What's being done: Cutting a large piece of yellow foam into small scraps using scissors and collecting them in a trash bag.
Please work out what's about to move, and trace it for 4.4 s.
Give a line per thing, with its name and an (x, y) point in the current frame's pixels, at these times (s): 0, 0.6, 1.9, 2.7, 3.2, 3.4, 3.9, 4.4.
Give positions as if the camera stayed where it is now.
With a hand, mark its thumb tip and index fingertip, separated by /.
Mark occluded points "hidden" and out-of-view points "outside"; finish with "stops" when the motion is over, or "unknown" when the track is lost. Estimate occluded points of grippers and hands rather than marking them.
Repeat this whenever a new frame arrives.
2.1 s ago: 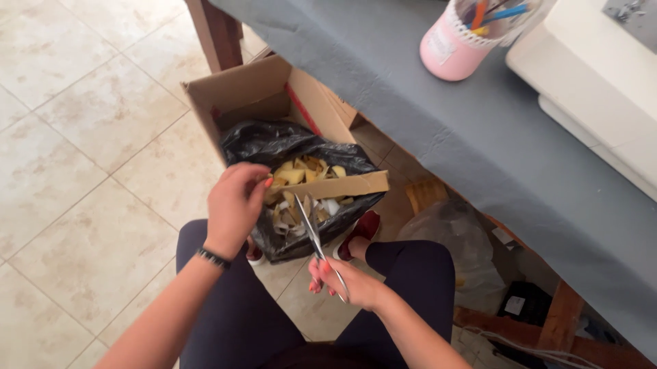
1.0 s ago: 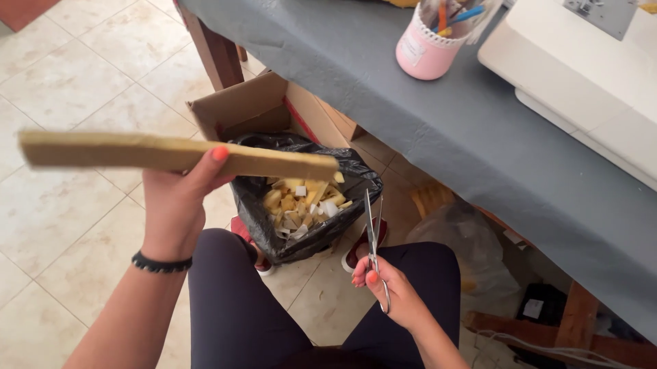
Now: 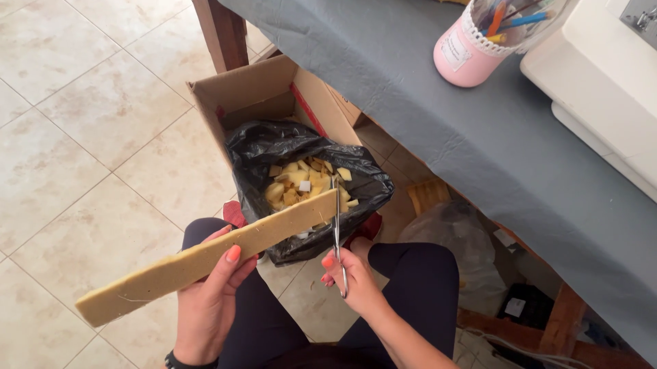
metal scissors: (338, 240) (328, 244) (329, 253) (317, 251) (318, 258) (319, 247) (321, 249) (319, 244)
narrow yellow foam strip: (210, 256) (186, 295) (166, 214) (183, 195) (188, 288) (193, 287) (193, 284) (211, 286)
left hand: (234, 251)/(228, 228) (303, 231)/(292, 221) (298, 218)/(283, 204) (285, 225)/(283, 205) (295, 232)/(273, 211) (304, 236)/(285, 215) (286, 234)/(267, 214) (299, 238)/(283, 220)
right hand: (325, 258)/(324, 269) (323, 263)/(318, 279) (330, 267)/(332, 285) (311, 273)/(322, 287) (324, 271)/(315, 289) (312, 264)/(315, 281) (325, 261)/(317, 287) (310, 261)/(316, 282)

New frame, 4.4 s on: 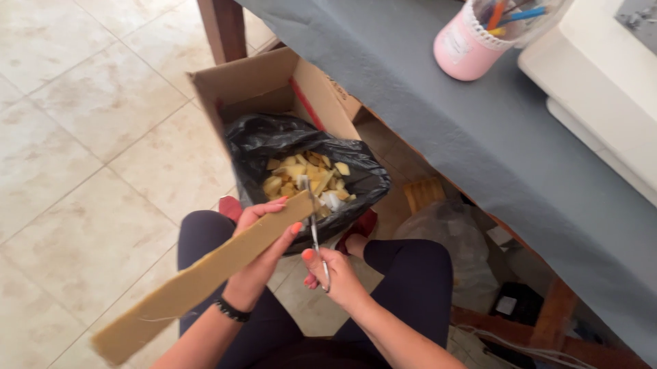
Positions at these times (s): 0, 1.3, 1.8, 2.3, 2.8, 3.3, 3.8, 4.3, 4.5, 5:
metal scissors: (315, 236) (322, 240) (316, 248) (315, 250) (322, 234) (314, 237) (321, 252) (316, 244) (311, 254) (315, 244)
narrow yellow foam strip: (207, 274) (191, 189) (204, 183) (190, 240) (199, 260) (222, 259) (206, 230) (210, 210) (208, 215) (205, 209)
left hand: (296, 228)/(280, 209) (266, 213)/(260, 195) (278, 218)/(272, 198) (275, 218)/(254, 199) (272, 230)/(254, 211) (290, 237)/(269, 219) (279, 232)/(268, 211) (270, 222)/(258, 201) (266, 229)/(256, 212) (266, 221)/(254, 204)
right hand: (306, 252)/(312, 274) (317, 264)/(321, 277) (306, 272)/(319, 285) (317, 266)/(314, 280) (316, 250)/(320, 272) (303, 256)/(312, 279) (323, 267)/(321, 285) (305, 267)/(319, 283) stops

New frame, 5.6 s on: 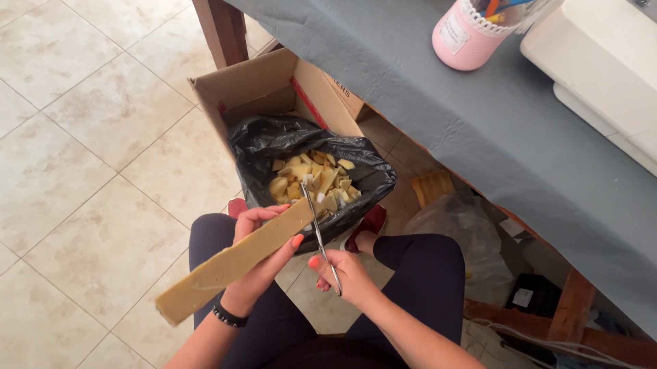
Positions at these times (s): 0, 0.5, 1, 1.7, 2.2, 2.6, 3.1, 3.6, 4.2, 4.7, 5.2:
metal scissors: (320, 240) (316, 251) (321, 239) (323, 239) (317, 248) (326, 247) (324, 238) (321, 245) (326, 240) (319, 245) (328, 254)
narrow yellow foam strip: (236, 258) (254, 267) (232, 246) (221, 212) (236, 210) (220, 220) (254, 235) (277, 249) (251, 228) (258, 219) (258, 207)
left hand: (297, 240)/(273, 219) (303, 241)/(279, 226) (291, 234)/(271, 213) (282, 231)/(270, 202) (292, 232)/(282, 206) (261, 226)/(239, 206) (279, 240)/(255, 218) (296, 253)/(276, 240) (274, 237)/(251, 218) (270, 232)/(262, 205) (273, 221)/(268, 201)
right hand: (312, 258)/(323, 277) (313, 263)/(312, 282) (312, 260)/(321, 280) (314, 263)/(325, 277) (307, 271)/(321, 284) (321, 268)/(325, 282) (311, 257)/(320, 274) (319, 262)/(313, 280) (316, 260)/(331, 279) (318, 266)/(322, 278) (331, 267)/(332, 282)

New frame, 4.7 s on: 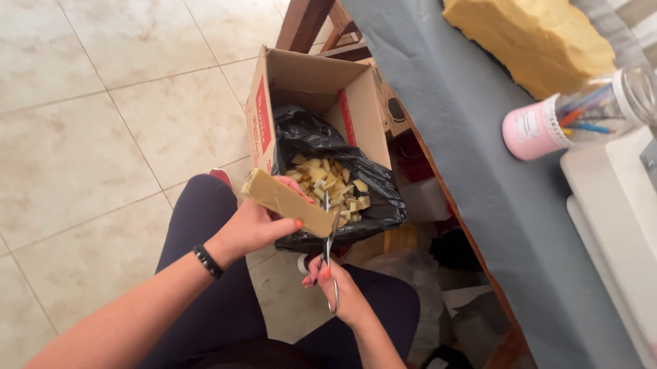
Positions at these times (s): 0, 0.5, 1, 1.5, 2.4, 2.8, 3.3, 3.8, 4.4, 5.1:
metal scissors: (328, 251) (331, 262) (329, 257) (326, 265) (327, 265) (326, 256) (337, 260) (330, 256) (325, 264) (326, 266)
narrow yellow foam strip: (291, 204) (293, 193) (299, 202) (294, 220) (304, 226) (306, 239) (291, 209) (306, 218) (307, 210) (311, 218)
left hand: (298, 221)/(299, 193) (303, 212)/(305, 191) (312, 224)/(312, 198) (314, 229)/(303, 205) (311, 242)/(298, 223) (313, 253)/(301, 233) (298, 226)/(284, 196) (312, 238)/(304, 204) (305, 225)/(313, 202) (306, 231)/(318, 213)
right hand: (326, 270)/(315, 283) (336, 276)/(320, 290) (317, 272)/(320, 293) (332, 273)/(310, 286) (335, 272)/(311, 285) (317, 267)/(316, 289) (341, 276)/(320, 290) (319, 274)/(319, 290) (317, 282)/(315, 289) (319, 276)/(318, 288)

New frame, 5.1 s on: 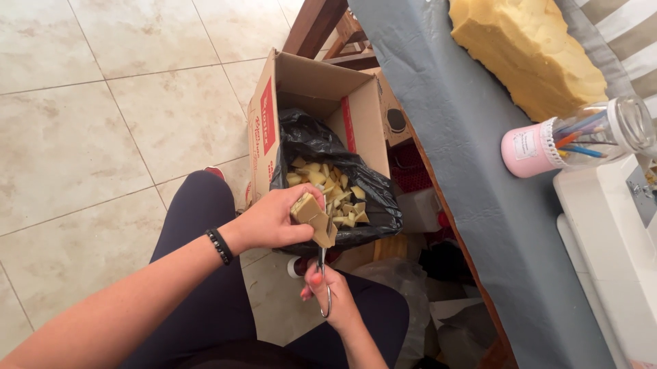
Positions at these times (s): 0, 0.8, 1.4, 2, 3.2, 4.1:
metal scissors: (322, 266) (328, 251) (326, 252) (325, 262) (328, 252) (326, 253)
left hand: (306, 230)/(319, 212) (318, 237)/(315, 212) (315, 243)/(317, 213) (314, 243)/(308, 207) (316, 229)/(330, 200) (320, 225)/(317, 205)

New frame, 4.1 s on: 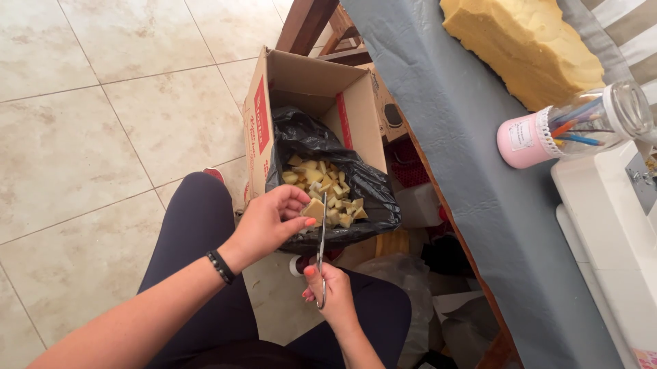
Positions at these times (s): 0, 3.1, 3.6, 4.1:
large yellow foam piece: (520, 43) (520, 43) (540, 16) outside
left hand: (313, 223)/(310, 202) (466, 82)/(529, 41) (512, 31)/outside (348, 51)/outside

